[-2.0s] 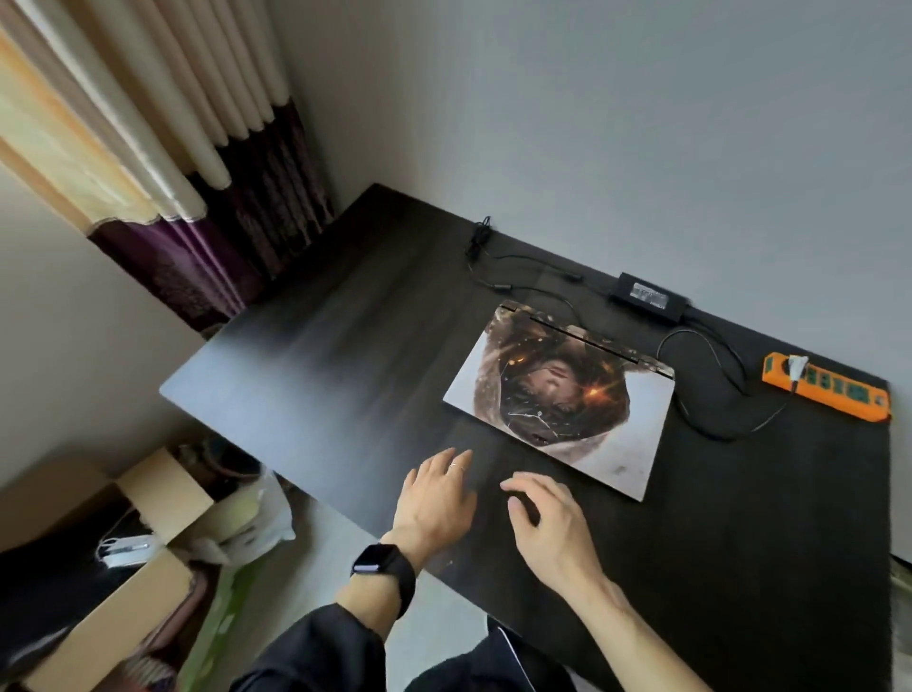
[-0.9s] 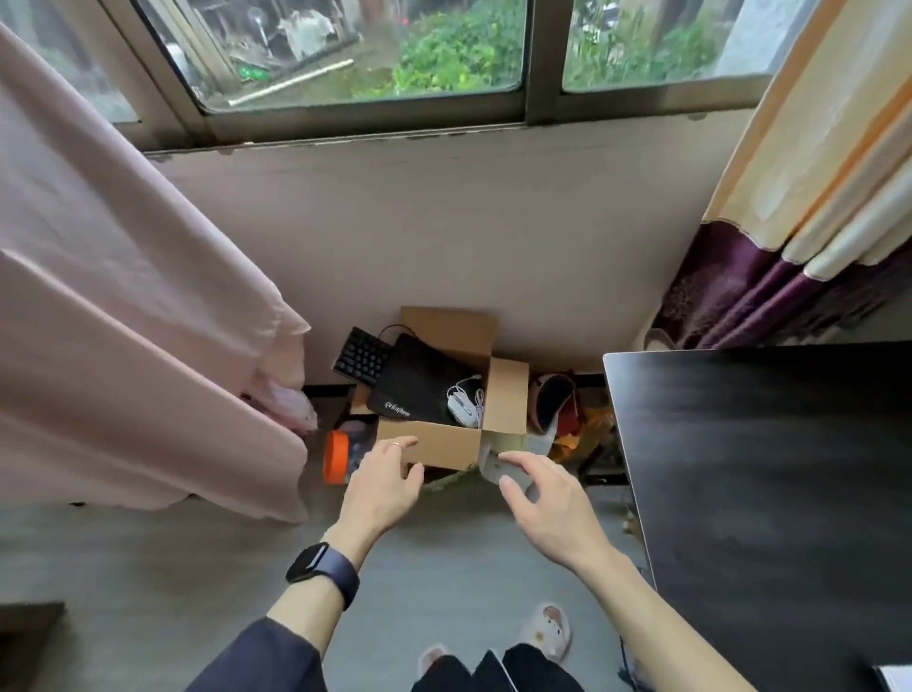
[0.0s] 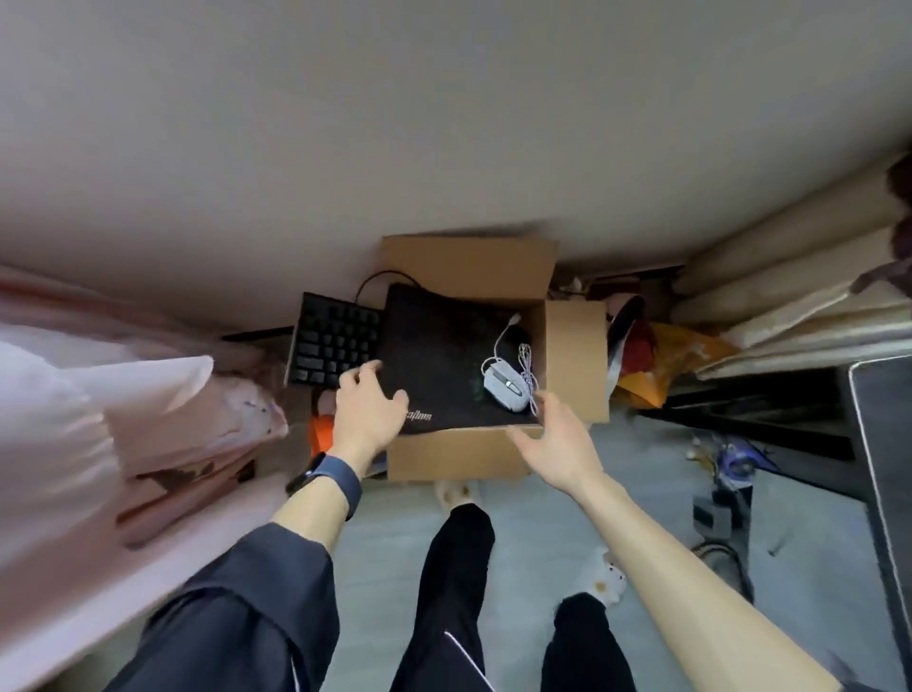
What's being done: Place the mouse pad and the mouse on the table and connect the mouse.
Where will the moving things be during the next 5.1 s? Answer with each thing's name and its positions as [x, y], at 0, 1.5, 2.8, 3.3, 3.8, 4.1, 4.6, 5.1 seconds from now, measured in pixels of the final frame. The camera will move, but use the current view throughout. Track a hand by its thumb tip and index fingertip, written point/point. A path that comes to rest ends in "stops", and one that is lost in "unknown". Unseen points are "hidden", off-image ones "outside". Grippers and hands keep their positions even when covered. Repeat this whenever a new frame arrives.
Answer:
black mouse pad with green pattern: [450, 360] [668, 485] hidden hidden outside outside outside outside
white wired mouse: [506, 385] outside hidden hidden hidden hidden hidden hidden
left hand: [401, 394]/[378, 367] [801, 608]/[787, 520] unknown
right hand: [510, 426]/[535, 392] outside unknown

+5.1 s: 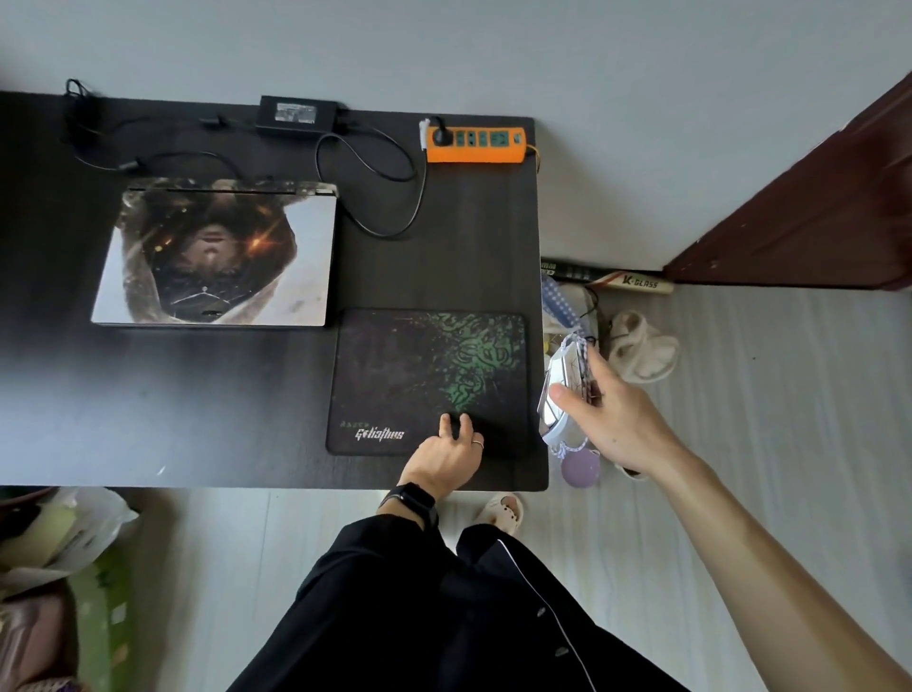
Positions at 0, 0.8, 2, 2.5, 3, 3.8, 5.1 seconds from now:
black mouse pad with green pattern: [428, 382] [442, 395] stops
white wired mouse: [564, 390] [542, 402] [422, 398] [441, 401] [444, 393] stops
left hand: [449, 450]/[448, 460] [491, 435]/[495, 427] [417, 393]/[405, 392] [414, 372]/[412, 378] [514, 366]/[514, 362] [564, 302]/[554, 286] [327, 279]/[319, 283]
right hand: [553, 385]/[582, 340] [537, 401]/[553, 358] [512, 291]/[504, 285] [482, 384]/[476, 383] [533, 336]/[527, 347] [559, 303]/[545, 302] [355, 286]/[355, 289]

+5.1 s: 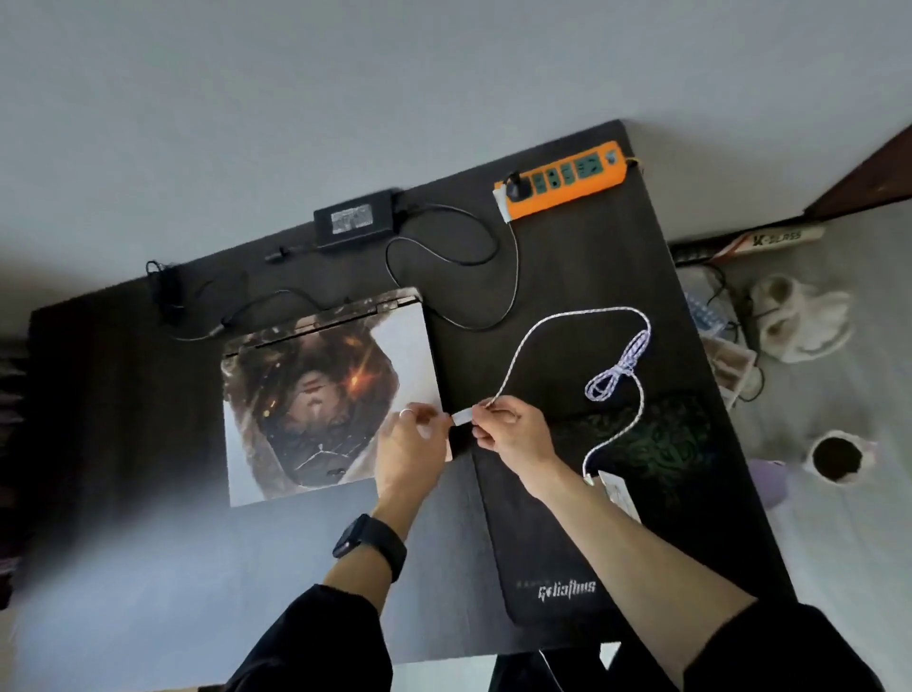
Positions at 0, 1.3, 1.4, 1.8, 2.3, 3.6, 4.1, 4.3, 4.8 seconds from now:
white wired mouse: [617, 499] [617, 499] [617, 499] [617, 499] [617, 499] [617, 499] [617, 499] [617, 499] [605, 514]
left hand: [443, 413]/[434, 414] [446, 386]/[410, 341] [444, 387]/[409, 341] [444, 391]/[408, 339] [445, 389]/[408, 340] [445, 391]/[412, 344] [450, 399]/[410, 342] [444, 396]/[405, 340] [523, 557]/[482, 502]
right hand: [475, 412]/[475, 413] [476, 366]/[468, 376] [474, 367]/[468, 376] [466, 365]/[461, 375] [472, 364]/[468, 370] [463, 371]/[460, 386] [473, 391]/[473, 403] [521, 464]/[516, 465] [585, 553]/[636, 524]

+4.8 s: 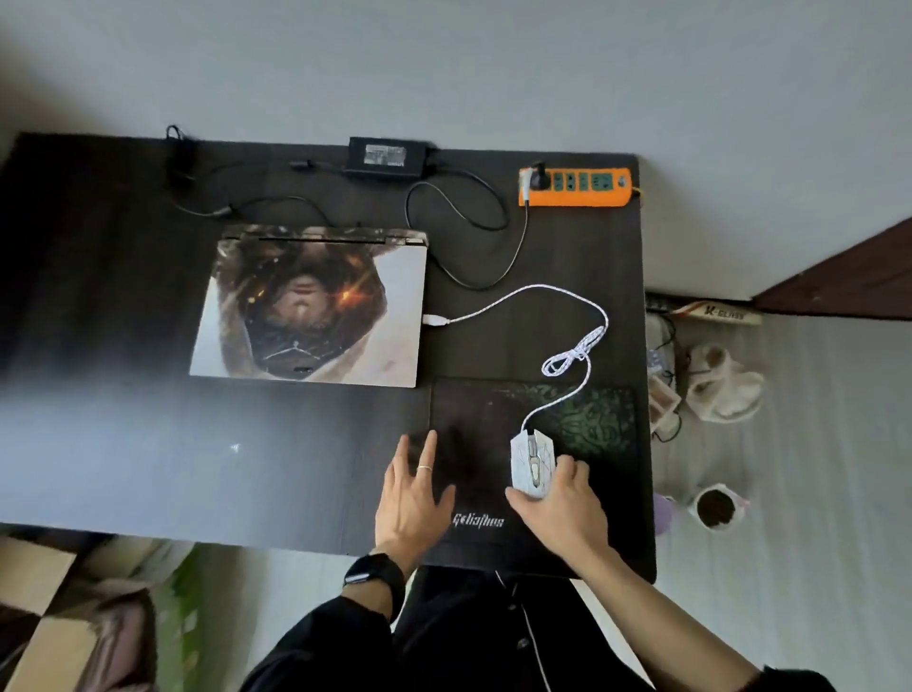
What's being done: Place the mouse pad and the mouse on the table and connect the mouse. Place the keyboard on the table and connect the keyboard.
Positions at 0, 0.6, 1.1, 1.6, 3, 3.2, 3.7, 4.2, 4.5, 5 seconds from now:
white wired mouse: [532, 464] [535, 476] [532, 487] stops
left hand: [451, 485]/[429, 432] [452, 560]/[434, 506] [294, 655]/[282, 611] outside outside outside outside outside outside outside
right hand: [506, 490]/[554, 478] [507, 508]/[563, 497] [351, 611]/[344, 602] outside outside outside outside outside outside unknown

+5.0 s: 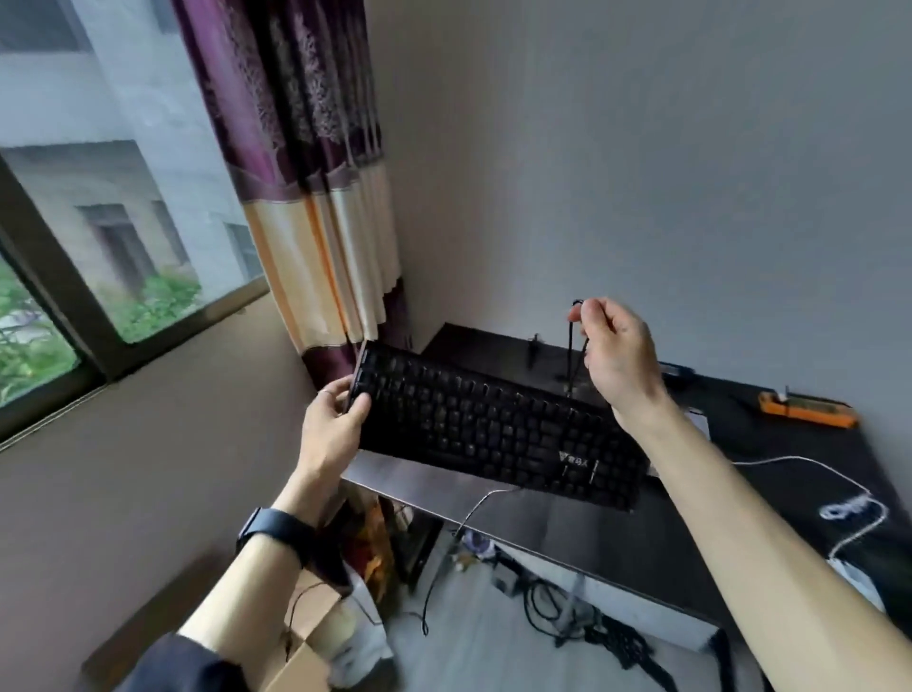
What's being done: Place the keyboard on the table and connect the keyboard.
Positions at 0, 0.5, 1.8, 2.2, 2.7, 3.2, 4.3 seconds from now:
black wired keyboard: [496, 425] [597, 488] [619, 516] [629, 517] [622, 518] [622, 522] [630, 522]
left hand: [371, 397]/[367, 379] [493, 450]/[488, 442] [528, 483]/[521, 485] [537, 488]/[525, 484] [546, 484]/[530, 477] [542, 505]/[522, 498] [547, 542]/[533, 536]
right hand: [589, 301]/[568, 322] [694, 399]/[668, 404] [688, 431]/[681, 428] [699, 442]/[690, 443] [716, 507]/[702, 513] [734, 567]/[719, 562] [692, 578]/[715, 596]

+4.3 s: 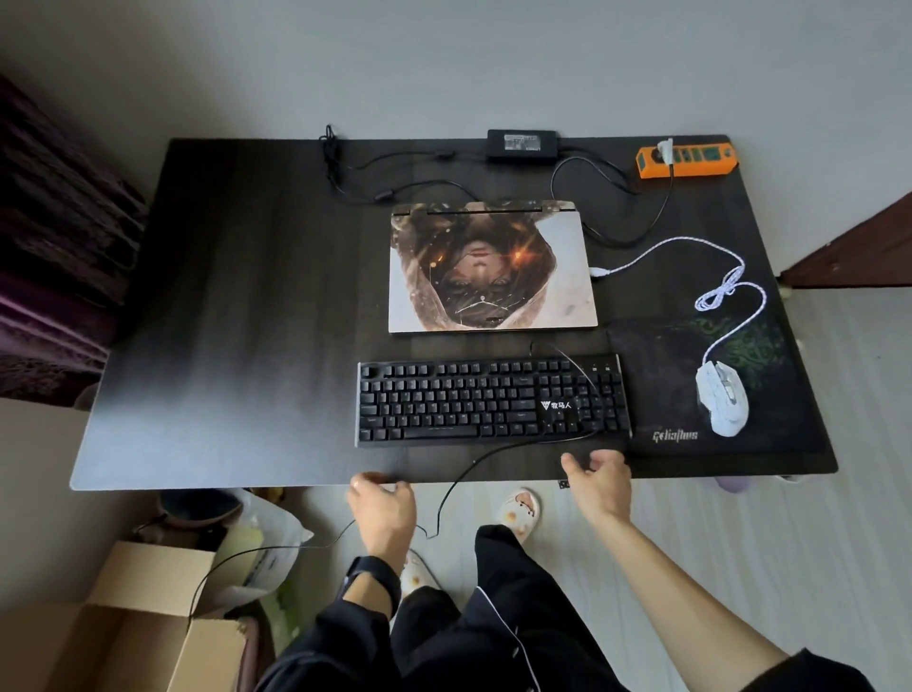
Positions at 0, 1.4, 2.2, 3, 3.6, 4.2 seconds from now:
left hand: [400, 485]/[382, 479] [131, 328]/[146, 343] [199, 311]/[200, 326] [185, 276]/[191, 286] [215, 305]/[224, 315] [51, 203]/[75, 225]
right hand: [565, 457]/[588, 459] [355, 379]/[367, 356] [287, 326]/[300, 337] [303, 309]/[299, 313] [239, 322]/[256, 292] [303, 229]/[319, 236]

